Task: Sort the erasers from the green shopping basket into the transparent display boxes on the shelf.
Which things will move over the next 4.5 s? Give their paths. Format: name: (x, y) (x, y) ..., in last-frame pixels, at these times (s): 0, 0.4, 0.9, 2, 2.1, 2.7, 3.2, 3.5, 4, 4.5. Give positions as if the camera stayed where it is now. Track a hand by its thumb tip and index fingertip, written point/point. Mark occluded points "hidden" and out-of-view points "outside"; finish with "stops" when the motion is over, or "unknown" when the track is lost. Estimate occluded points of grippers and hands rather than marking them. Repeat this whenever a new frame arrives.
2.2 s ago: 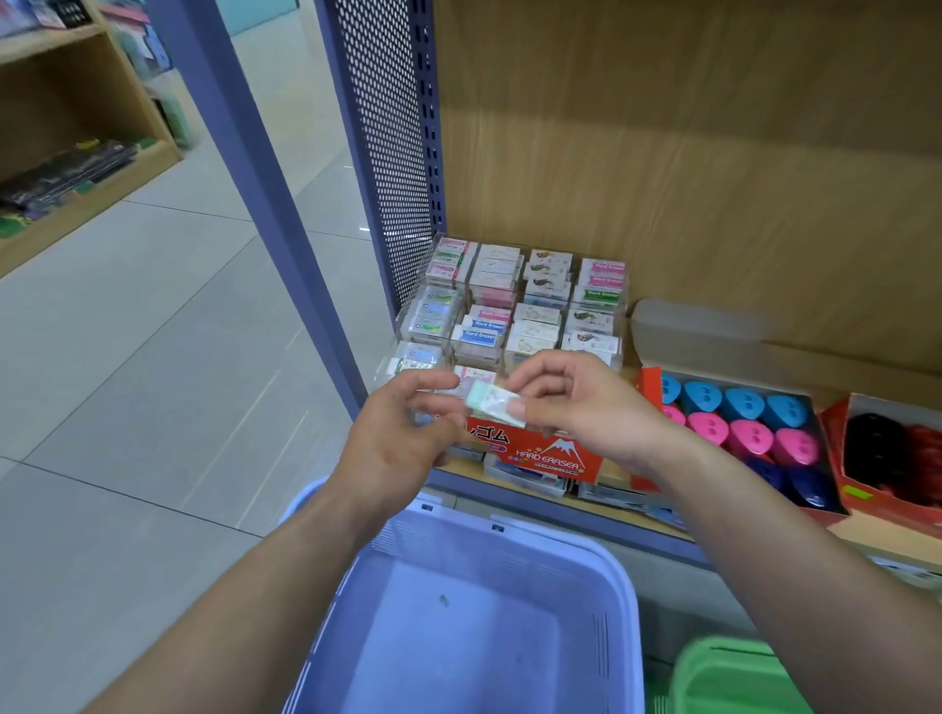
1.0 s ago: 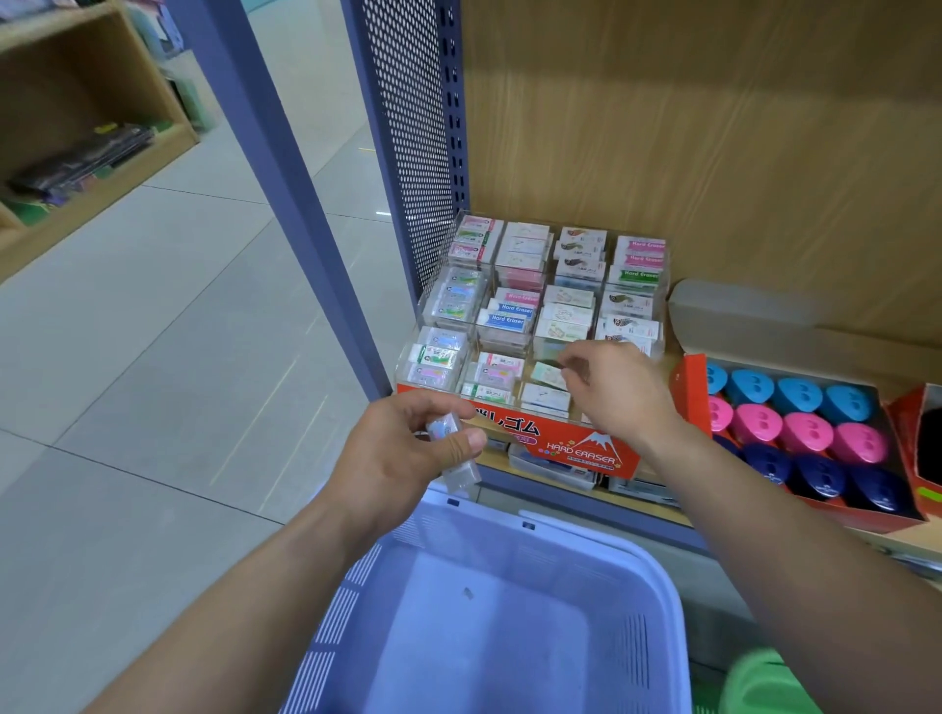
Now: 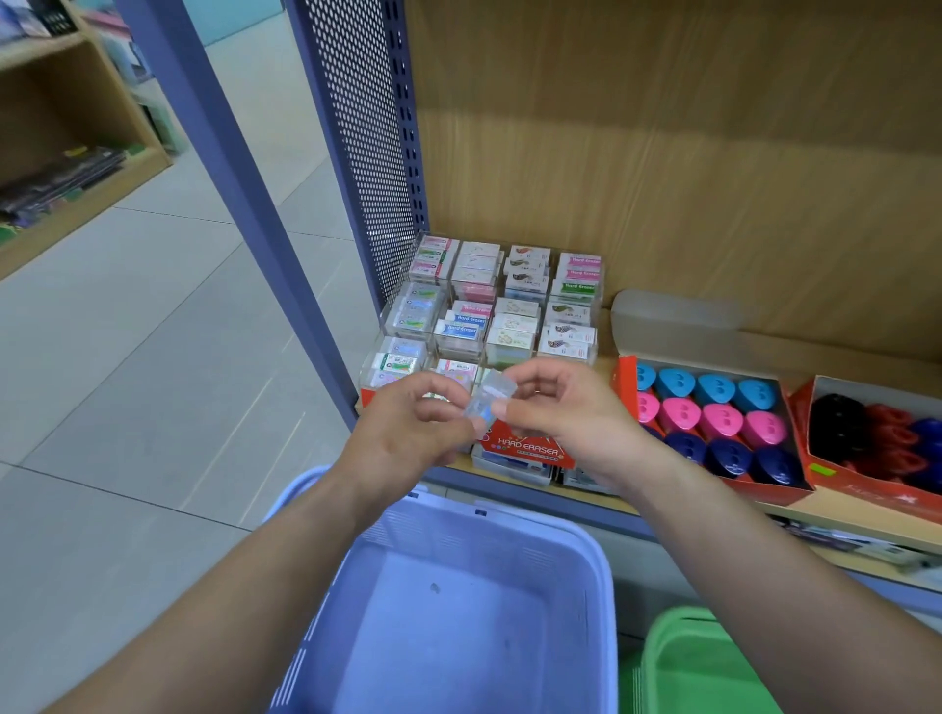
translucent bluish eraser: (489, 399) (489, 362) (455, 356) hidden hidden hidden hidden hidden hidden hidden
left hand: (485, 422)/(469, 409) (427, 447)/(418, 405) (406, 429)/(400, 397) (683, 643)/(675, 585) outside/(766, 686) outside outside outside outside outside
right hand: (493, 410)/(493, 390) (493, 365)/(488, 340) (467, 346)/(461, 340) (848, 623)/(836, 584) outside outside outside outside outside outside

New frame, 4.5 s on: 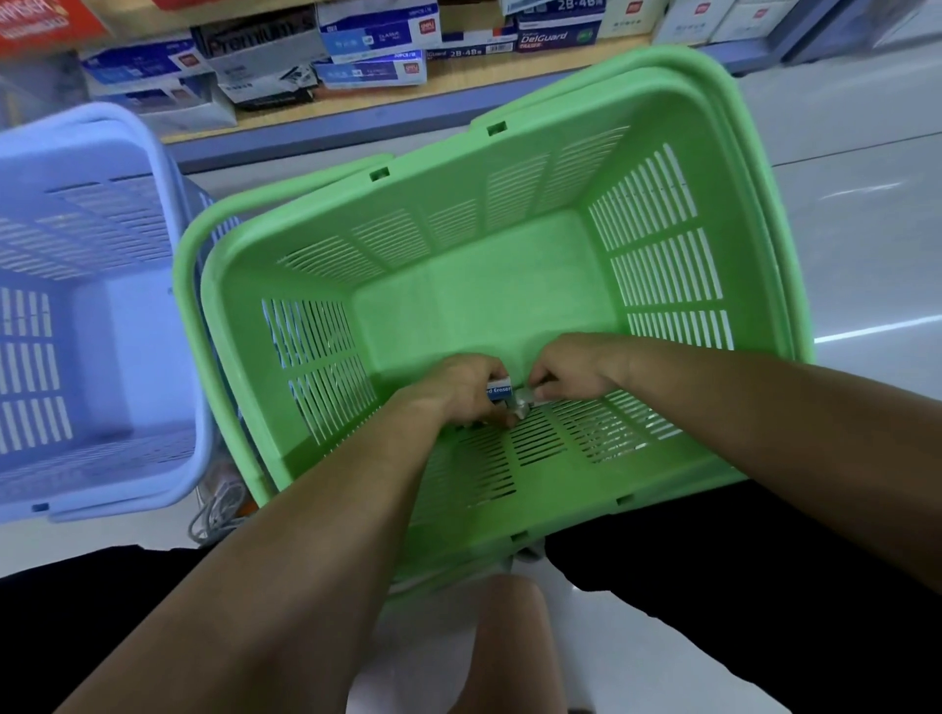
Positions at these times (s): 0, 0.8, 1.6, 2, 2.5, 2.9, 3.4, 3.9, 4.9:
pink and white eraser: hidden hidden (555, 264) (608, 247) (566, 223) outside outside outside outside
green and white eraser: hidden hidden hidden hidden (281, 290) outside outside outside outside
pink and white eraser: hidden hidden (480, 254) (497, 222) (224, 281) outside outside outside outside
blue and white eraser: (499, 390) (495, 385) (458, 250) (454, 189) (88, 105) outside outside outside outside
left hand: (518, 423)/(509, 390) (514, 413)/(501, 385) (508, 252)/(481, 231) (567, 170)/(540, 179) (341, 206)/(311, 159) outside outside outside outside
right hand: (529, 397)/(538, 401) (549, 394)/(538, 389) (521, 259)/(528, 251) (542, 220)/(561, 204) (436, 162)/(452, 162) (48, 271)/outside outside outside outside

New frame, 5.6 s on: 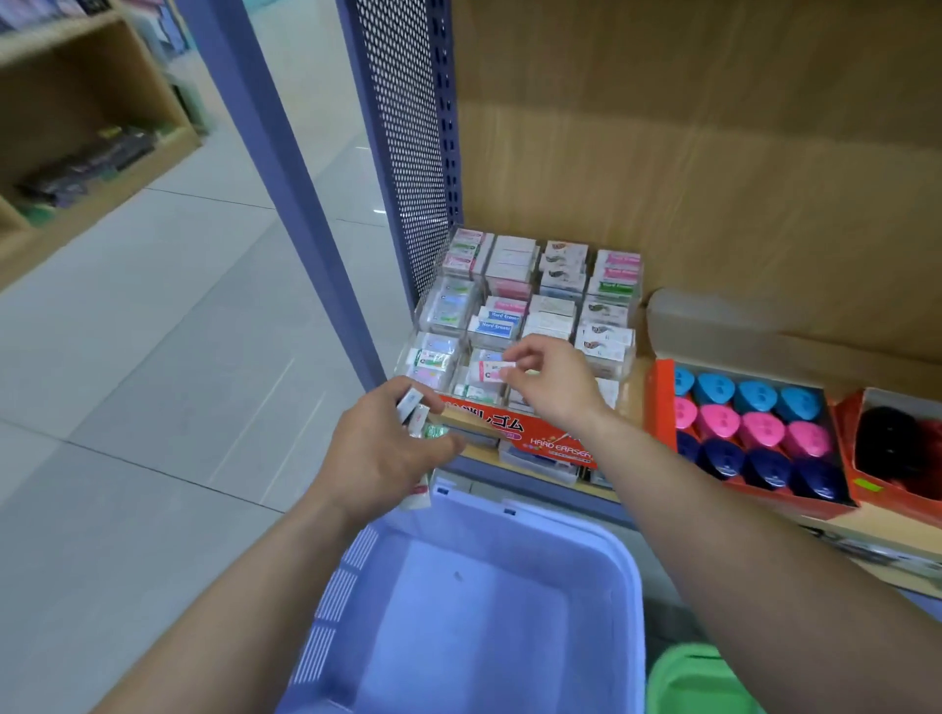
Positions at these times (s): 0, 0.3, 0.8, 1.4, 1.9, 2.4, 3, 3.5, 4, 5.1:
pink and white eraser: (496, 371) (474, 391) hidden hidden hidden (474, 392) (474, 392) hidden hidden hidden
green and white eraser: (434, 433) (411, 423) (461, 441) (547, 440) (534, 426) (530, 307) (501, 313) stops
pink and white eraser: (418, 459) (397, 445) (440, 444) (488, 449) (468, 449) (429, 446) (426, 433) (519, 421) (561, 425) hidden
blue and white eraser: (408, 403) (375, 393) (416, 389) (465, 388) (449, 389) (406, 386) (390, 375) (431, 365) (467, 408) (423, 410)
left hand: (461, 434)/(439, 414) (450, 416)/(414, 401) (487, 400)/(459, 399) (531, 410)/(518, 389) (514, 413)/(495, 395) (470, 403)/(446, 388) (455, 374)/(428, 375) (479, 358)/(475, 370) (495, 429)/(498, 409) (447, 424)/(441, 401)
right hand: (503, 367)/(503, 359) (484, 384)/(478, 385) (468, 445)/(471, 407) (549, 445)/(536, 407) (530, 428)/(515, 392) (533, 311)/(537, 299) (482, 327)/(477, 332) (523, 429)/(509, 383) (569, 417)/(560, 405) (434, 390)/(435, 391)

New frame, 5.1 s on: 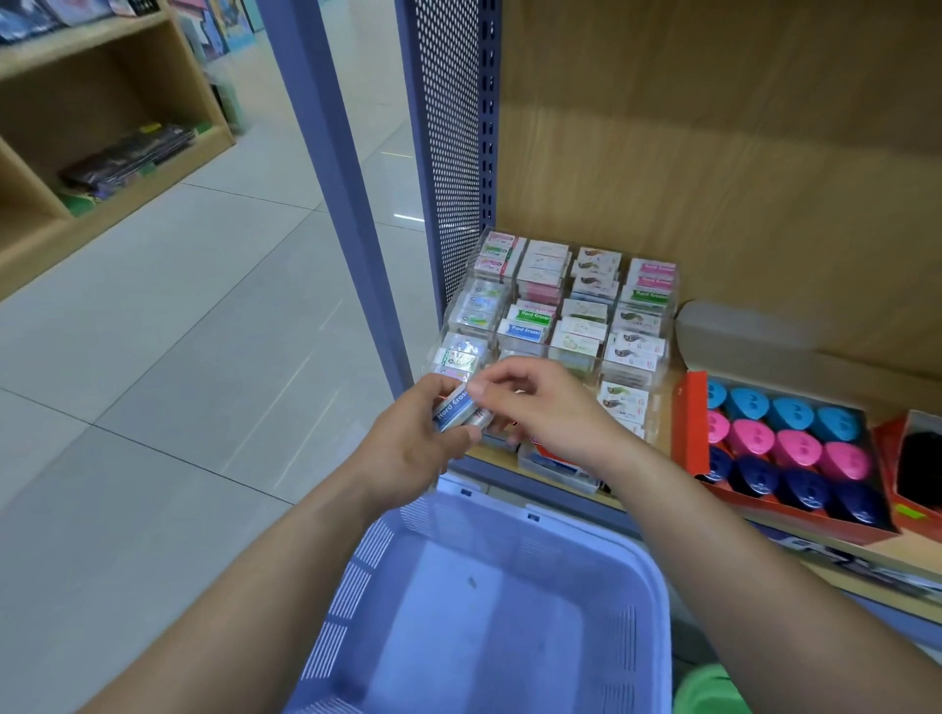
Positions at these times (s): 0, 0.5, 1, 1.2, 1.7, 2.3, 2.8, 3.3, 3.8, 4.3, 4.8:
blue and white eraser: (456, 408) (525, 405) (568, 359) (551, 308) (531, 302) (545, 305) stops
white eraser with leaf picture: hidden hidden (519, 407) (480, 395) (463, 396) (534, 378) (606, 374) (649, 364) (625, 384) (622, 385) hidden
blue and white eraser: hidden hidden hidden hidden hidden hidden hidden (505, 432) (535, 426) (552, 421) (561, 412)
left hand: (479, 424)/(473, 400) (551, 429)/(539, 403) (528, 410)/(544, 387) (493, 399)/(502, 377) (481, 404)/(463, 377) (545, 396)/(524, 368) (538, 405)/(544, 375) (529, 427)/(522, 395) (543, 418)/(534, 404) (532, 419)/(537, 397) (540, 415)/(542, 394)
right hand: (469, 388)/(468, 390) (542, 404)/(550, 399) (583, 366)/(579, 348) (563, 309)/(570, 301) (537, 292)/(545, 291) (558, 376)/(540, 357) (628, 378)/(622, 365) (671, 370)/(661, 354) (636, 378)/(634, 378) (650, 393)/(635, 372) (601, 400)/(586, 381)

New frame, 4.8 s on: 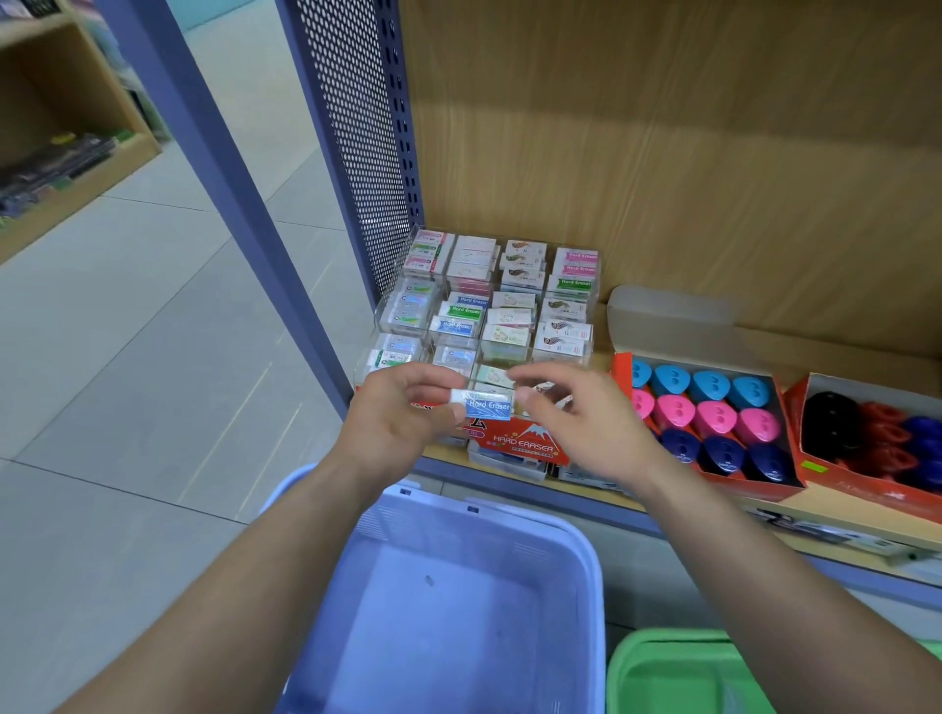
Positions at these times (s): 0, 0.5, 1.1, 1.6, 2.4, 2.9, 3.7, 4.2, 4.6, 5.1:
blue and white eraser: (483, 403) (473, 314) (464, 299) hidden hidden hidden hidden hidden hidden hidden
translucent gray eraser: hidden hidden hidden outside outside outside outside (660, 627) (545, 448) (444, 346)
pale blue and white eraser: hidden hidden hidden outside outside outside outside outside (385, 485) (355, 413)
left hand: (462, 408)/(463, 388) (417, 401)/(415, 365) (444, 412)/(439, 381) outside/(719, 683) outside outside outside (605, 659)/(613, 627) (391, 505)/(392, 465) (368, 431)/(381, 404)
right hand: (520, 388)/(507, 371) (477, 326)/(482, 305) (483, 305)/(483, 294) (894, 711)/(882, 696) outside outside outside (688, 669)/(694, 630) (565, 461)/(566, 444) (453, 343)/(460, 338)

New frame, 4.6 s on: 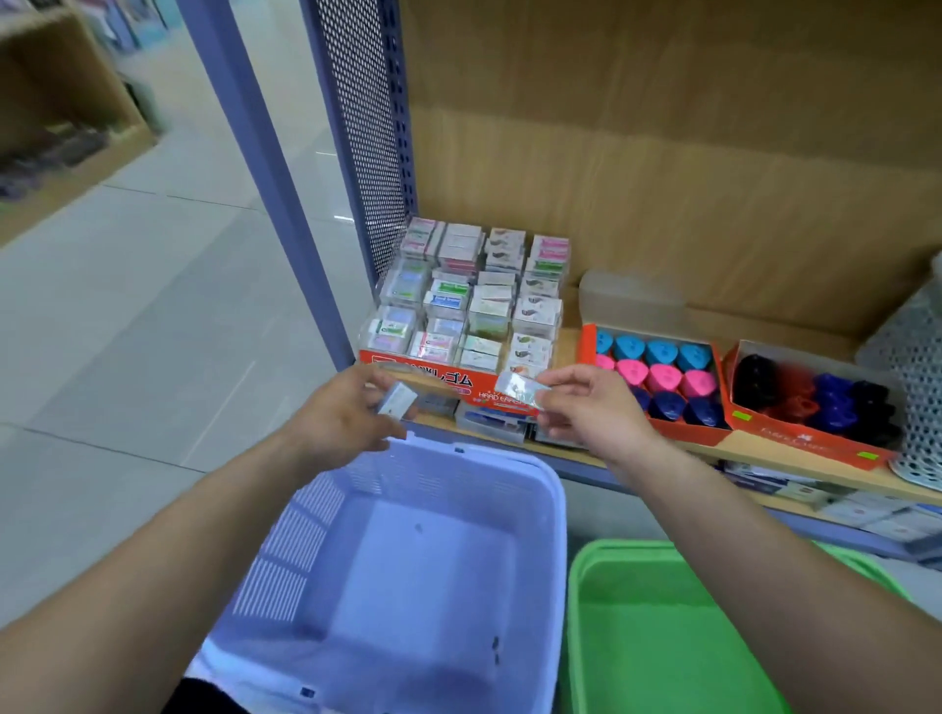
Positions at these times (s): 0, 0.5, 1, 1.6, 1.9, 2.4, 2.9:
translucent gray eraser: (521, 389) (437, 316) (440, 325) stops
pale blue and white eraser: (396, 402) (368, 355) (361, 354) (375, 345) (396, 333) (488, 332) (473, 344)
left hand: (396, 431)/(397, 399) (375, 378)/(386, 356) (369, 375)/(370, 353) (381, 362)/(381, 344) (398, 354)/(400, 333) (442, 361)/(446, 338) (442, 404)/(437, 349)
right hand: (537, 398)/(538, 385) (444, 313)/(451, 309) (458, 318)/(454, 317) (445, 297)/(451, 274) (443, 309)/(430, 298) (503, 349)/(499, 334) (482, 344)/(480, 342)

